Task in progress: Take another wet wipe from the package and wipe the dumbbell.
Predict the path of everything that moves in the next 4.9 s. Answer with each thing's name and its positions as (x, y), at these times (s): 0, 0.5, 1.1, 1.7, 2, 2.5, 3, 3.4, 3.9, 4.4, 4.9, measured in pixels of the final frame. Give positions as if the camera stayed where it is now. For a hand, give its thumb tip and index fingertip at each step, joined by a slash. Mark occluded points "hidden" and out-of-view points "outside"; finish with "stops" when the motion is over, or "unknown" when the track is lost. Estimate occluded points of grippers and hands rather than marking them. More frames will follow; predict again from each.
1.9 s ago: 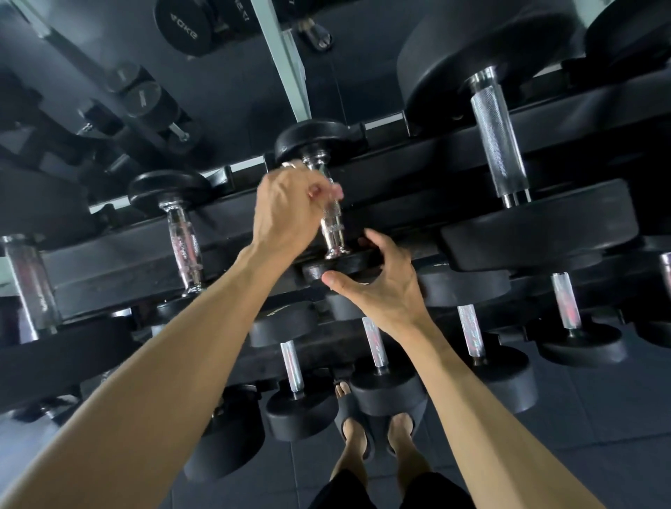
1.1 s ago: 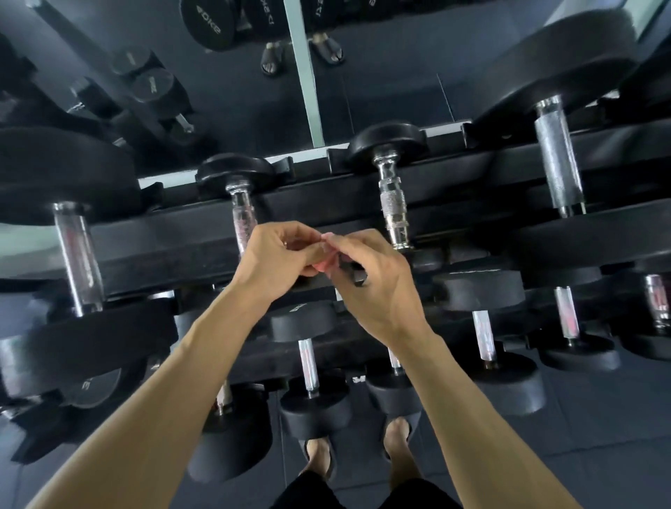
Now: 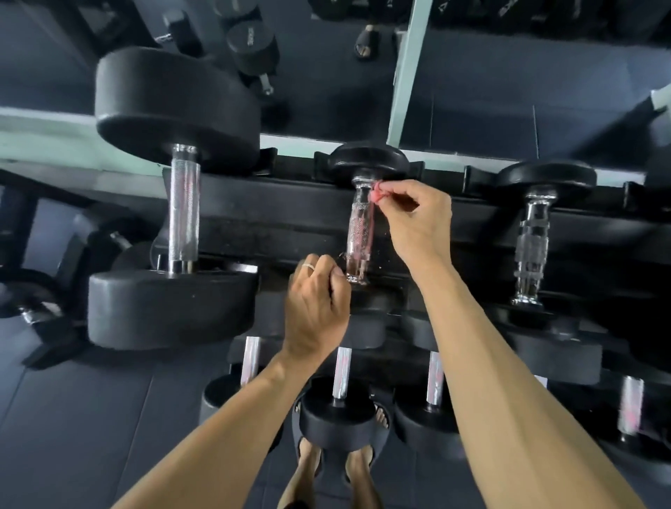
small pink wet wipe: (376, 193) (375, 192) (369, 244) (373, 232) (362, 266) (361, 225) (353, 267) (360, 241) (361, 222) hidden hidden
left hand: (329, 267)/(334, 283) (330, 269)/(336, 282) (328, 269)/(338, 283) (342, 269)/(335, 289) (365, 291)/(334, 289) (340, 284)/(323, 283) (334, 282)/(320, 283) stops
right hand: (379, 199)/(373, 188) (376, 192)/(374, 184) (369, 246)/(364, 241) (378, 240)/(367, 232) (366, 271)/(360, 269) (366, 230)/(355, 220) (355, 276)/(353, 273) (361, 249)/(351, 240) (358, 222)/(353, 216) (357, 242)/(347, 234) (361, 227)/(350, 211)

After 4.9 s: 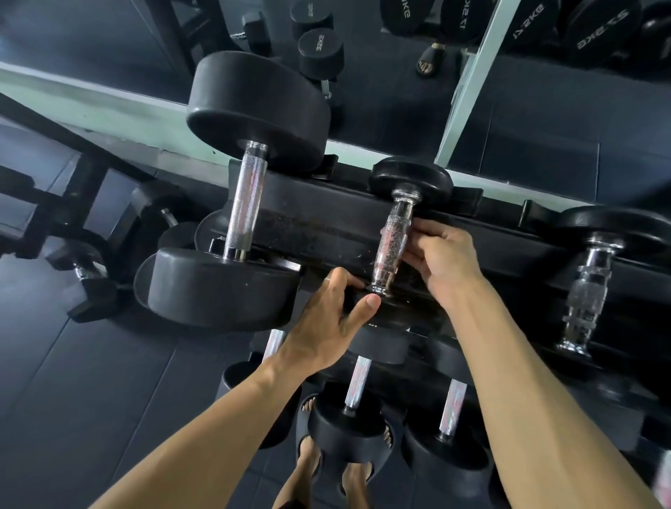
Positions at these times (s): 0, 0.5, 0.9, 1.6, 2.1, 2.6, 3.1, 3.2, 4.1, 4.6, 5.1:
small pink wet wipe: hidden hidden (407, 249) (427, 280) (374, 229) (398, 207) (419, 238) (429, 208) (418, 213) (410, 231) (399, 264)
left hand: (376, 296)/(363, 288) (382, 297)/(361, 287) (387, 296)/(366, 288) (419, 302)/(395, 282) (383, 227)/(378, 230) (398, 216)/(399, 209) (418, 242)/(420, 235) (425, 220)/(426, 209) (411, 229)/(418, 220) (407, 245)/(414, 239) (397, 275)/(400, 270)
right hand: (408, 243)/(400, 226) (397, 279)/(388, 265) (405, 264)/(398, 250) (437, 288)/(433, 272) (428, 291)/(428, 278) (408, 309)/(426, 304) (430, 316)/(441, 304) (426, 316)/(436, 303) (419, 314)/(426, 307) (415, 311)/(427, 306) (412, 312)/(426, 299)

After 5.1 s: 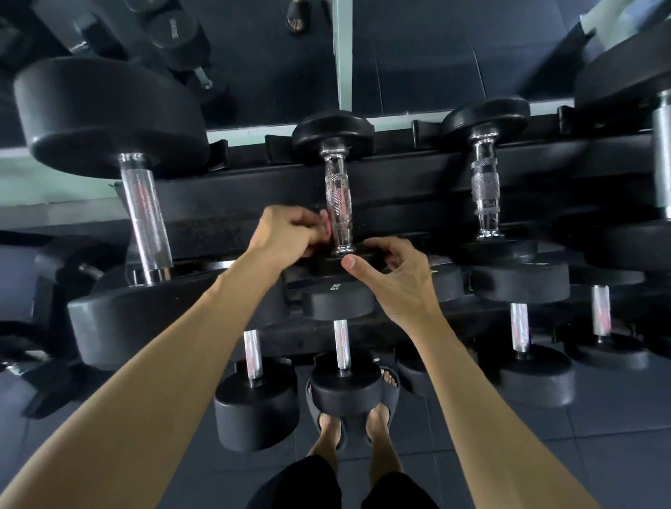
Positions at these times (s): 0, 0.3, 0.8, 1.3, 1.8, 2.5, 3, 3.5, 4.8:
small pink wet wipe: (325, 222) (319, 196) (330, 204) (327, 221) (334, 211) (332, 174) (331, 190) (342, 233) (347, 208)
left hand: (328, 233)/(327, 227) (320, 203)/(319, 198) (331, 208)/(323, 205) (330, 223)/(323, 223) (337, 213)/(329, 214) (333, 167)/(332, 171) (334, 187)/(328, 196) (344, 237)/(335, 240) (346, 206)/(344, 212)
right hand: (345, 259)/(359, 243) (332, 259)/(352, 244) (334, 257)/(353, 245) (335, 264)/(359, 233) (335, 264)/(355, 234) (330, 267)/(348, 236) (330, 262)/(347, 242) (329, 261)/(346, 244) (344, 276)/(357, 240)

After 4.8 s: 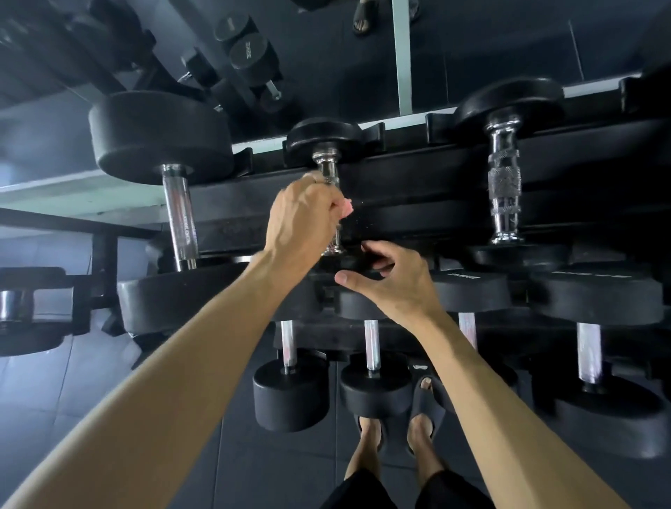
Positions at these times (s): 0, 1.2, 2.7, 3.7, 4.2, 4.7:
small pink wet wipe: (346, 208) (189, 229) (176, 198) (202, 241) (190, 194) hidden
left hand: (344, 205)/(343, 212) (152, 259)/(155, 271) (145, 263)/(148, 278) stops
right hand: (333, 275)/(362, 240) (185, 226)/(192, 229) (173, 198)/(175, 198) (211, 245)/(189, 239) (195, 197)/(177, 187) (195, 199)/(183, 190)

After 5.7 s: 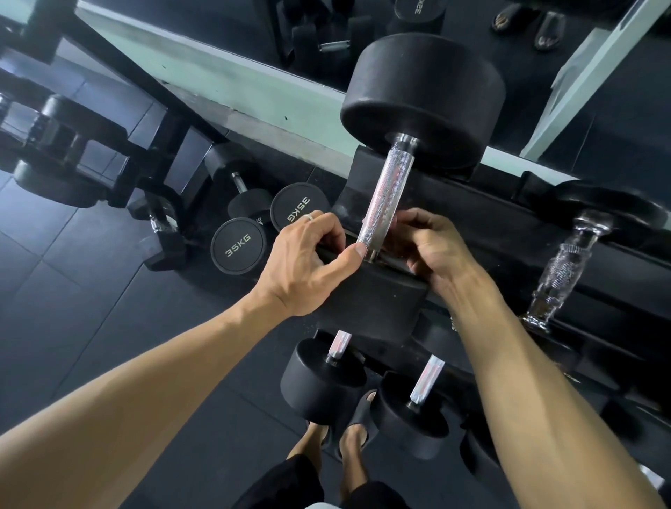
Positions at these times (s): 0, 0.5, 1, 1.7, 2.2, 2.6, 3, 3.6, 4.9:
small pink wet wipe: hidden hidden (381, 159) (383, 158) (361, 218) (391, 246) (396, 220) (379, 149) (369, 193)
left hand: (359, 243)/(335, 253) (360, 243)/(336, 253) (360, 243)/(336, 252) (360, 243)/(337, 252) (360, 242)/(337, 252) (357, 244)/(335, 255) (383, 234)/(384, 197) (391, 156)/(385, 153) (378, 204)/(368, 204)
right hand: (381, 233)/(388, 226) (388, 219)/(381, 205) (420, 175)/(384, 157) (435, 169)/(384, 154) (402, 215)/(359, 221) (397, 251)/(385, 241) (412, 228)/(390, 208) (401, 256)/(382, 235) (358, 251)/(386, 247)

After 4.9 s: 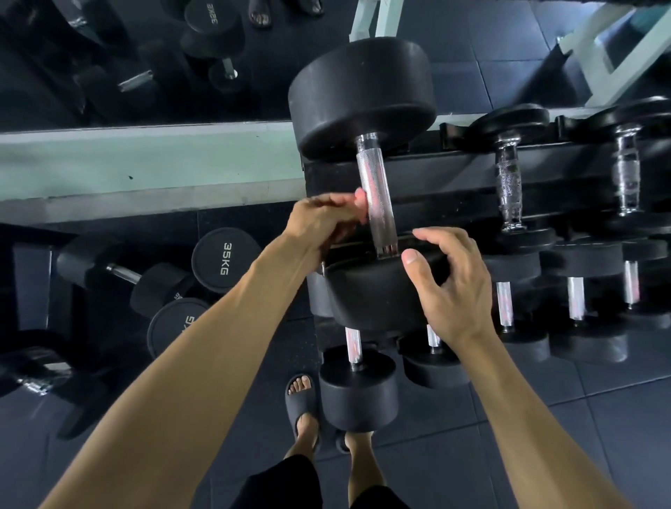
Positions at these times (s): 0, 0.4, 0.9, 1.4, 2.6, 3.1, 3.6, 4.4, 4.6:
small pink wet wipe: (361, 199) (366, 224) (370, 238) (372, 200) (376, 202) (381, 164) (381, 153) (394, 198) (400, 219)
left hand: (373, 205)/(366, 209) (373, 225)/(368, 230) (376, 248)/(371, 245) (380, 201)/(365, 201) (384, 197)/(372, 196) (381, 161)/(384, 162) (382, 150)/(379, 146) (402, 195)/(395, 196) (408, 215)/(401, 211)
right hand: (409, 250)/(410, 235) (410, 250)/(409, 236) (411, 249)/(410, 238) (413, 248)/(410, 240) (413, 247)/(414, 236) (419, 260)/(417, 229) (421, 265)/(416, 237) (425, 265)/(435, 217) (427, 268)/(436, 216)

